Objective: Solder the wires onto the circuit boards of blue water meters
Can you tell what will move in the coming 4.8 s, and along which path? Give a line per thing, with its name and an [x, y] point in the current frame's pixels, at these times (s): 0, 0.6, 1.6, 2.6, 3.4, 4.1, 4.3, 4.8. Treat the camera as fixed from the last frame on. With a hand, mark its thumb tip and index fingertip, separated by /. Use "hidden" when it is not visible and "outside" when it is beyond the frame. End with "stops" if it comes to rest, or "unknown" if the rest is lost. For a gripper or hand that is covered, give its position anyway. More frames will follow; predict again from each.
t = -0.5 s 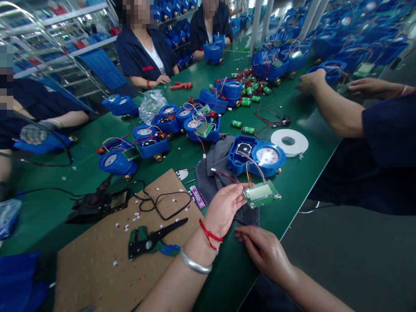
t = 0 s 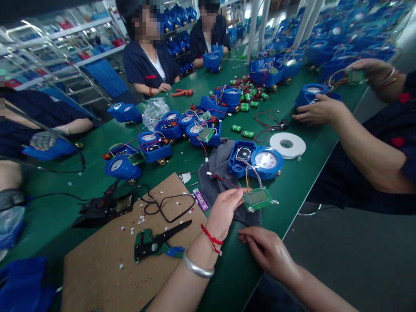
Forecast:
blue water meter: [255, 160] [249, 171] [116, 276] [68, 297] stops
green circuit board with display: [257, 199] [249, 214] outside outside [113, 280] [110, 283] [112, 279] [112, 279]
spool of solder wire: outside outside outside outside outside [120, 290] stops
left hand: [247, 190]/[253, 192] [237, 207]/[243, 207] outside outside outside outside outside outside
right hand: [250, 241]/[239, 236] [251, 163]/[249, 154] outside/[96, 253] outside [109, 299]/[98, 281] [105, 304]/[90, 291] [97, 278]/[88, 265] [98, 208]/[99, 209]

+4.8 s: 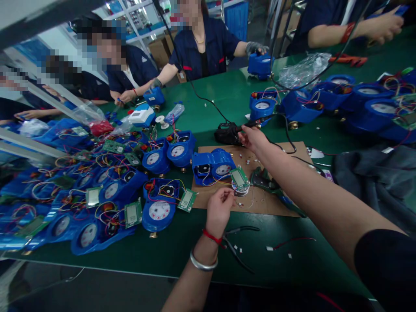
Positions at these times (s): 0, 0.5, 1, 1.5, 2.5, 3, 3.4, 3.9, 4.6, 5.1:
black soldering iron: [248, 129] [267, 158] [303, 213] [302, 213] [302, 210] [303, 206] [306, 199] [304, 195] [304, 195] [295, 150]

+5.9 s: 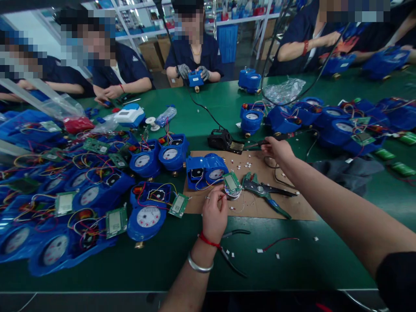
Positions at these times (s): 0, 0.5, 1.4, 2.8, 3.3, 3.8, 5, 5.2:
black soldering iron: [272, 141] [290, 155] [292, 197] [289, 197] [289, 195] [290, 195] [252, 198] [260, 197]
right hand: [266, 139]/[266, 141] [289, 150]/[289, 156] [271, 193]/[273, 189] [265, 193]/[267, 193] [272, 191]/[273, 189] [274, 190]/[274, 189] [237, 196]/[239, 185] [245, 196]/[247, 185]

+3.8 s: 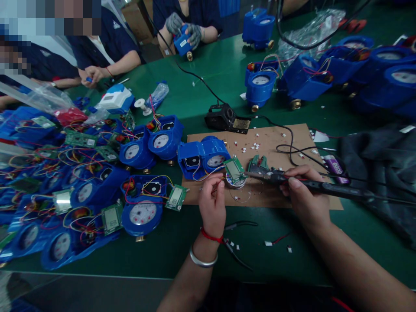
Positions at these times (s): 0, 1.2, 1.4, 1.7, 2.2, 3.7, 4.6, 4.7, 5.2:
black soldering iron: [312, 185] [258, 193] [268, 193] [306, 206] [314, 199] [310, 207] [324, 173] [319, 137] [247, 123]
left hand: [223, 184]/[224, 181] [229, 191]/[231, 189] [227, 188]/[228, 190] [227, 185]/[228, 185] [226, 184]/[230, 185] [227, 184]/[230, 185] [226, 185]/[230, 185] [225, 186]/[230, 184] [208, 190]/[210, 180]
right hand: [288, 179]/[288, 177] [238, 191]/[241, 177] [248, 191]/[250, 176] [283, 195]/[289, 168] [285, 189]/[283, 180] [271, 199]/[265, 192] [296, 160]/[296, 152] [288, 130]/[290, 129] [231, 108]/[231, 113]

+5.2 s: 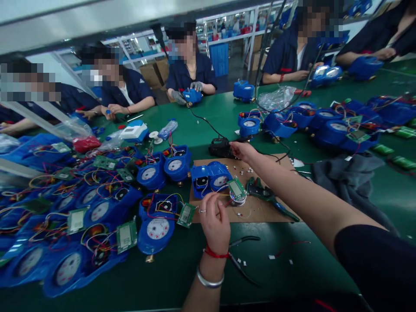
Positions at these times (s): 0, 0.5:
right hand: [231, 141]/[231, 145] [216, 185]/[205, 169]

